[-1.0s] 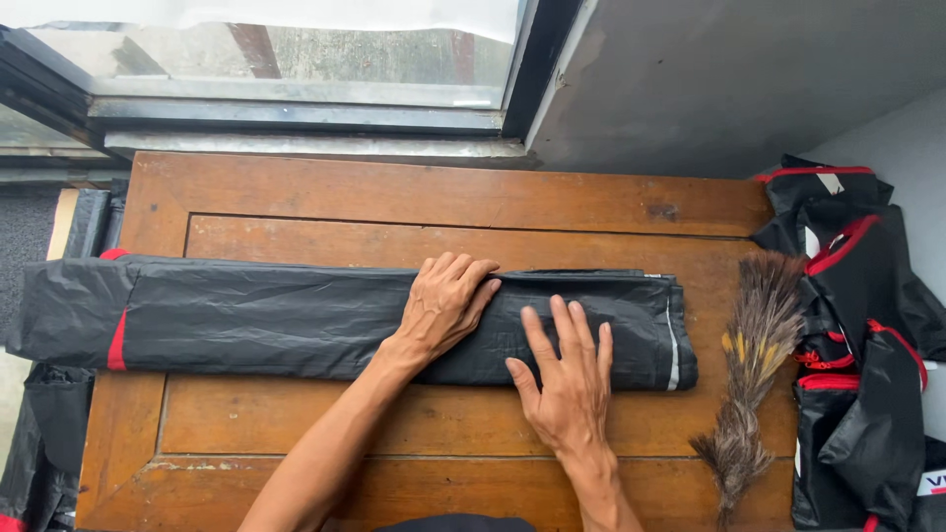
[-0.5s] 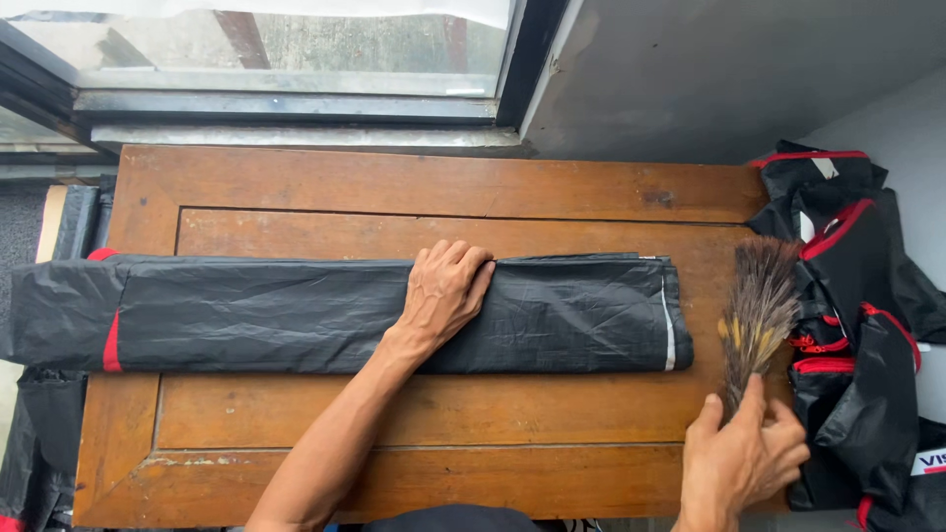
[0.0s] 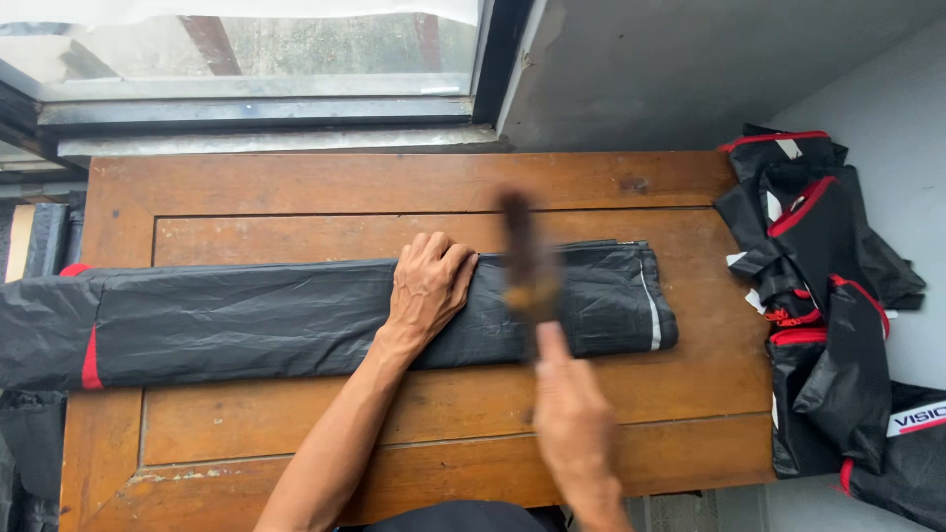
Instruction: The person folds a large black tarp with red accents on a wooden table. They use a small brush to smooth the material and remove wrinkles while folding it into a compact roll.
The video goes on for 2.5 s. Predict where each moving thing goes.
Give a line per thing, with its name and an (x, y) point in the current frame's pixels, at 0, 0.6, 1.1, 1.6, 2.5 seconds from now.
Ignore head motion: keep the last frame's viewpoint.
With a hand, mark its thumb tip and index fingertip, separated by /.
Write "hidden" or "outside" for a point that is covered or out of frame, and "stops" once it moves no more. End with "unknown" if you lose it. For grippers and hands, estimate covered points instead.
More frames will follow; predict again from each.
brown feather duster brush: (532, 296) (507, 304) (561, 280) (633, 271) (522, 292)
left hand: (475, 255)/(466, 257) (462, 265)/(463, 258) (476, 253)/(468, 256) (495, 250)/(485, 258) (491, 254)/(488, 250)
right hand: (547, 371)/(549, 329) (536, 376)/(525, 332) (574, 348)/(571, 306) (631, 345)/(637, 307) (548, 354)/(544, 317)

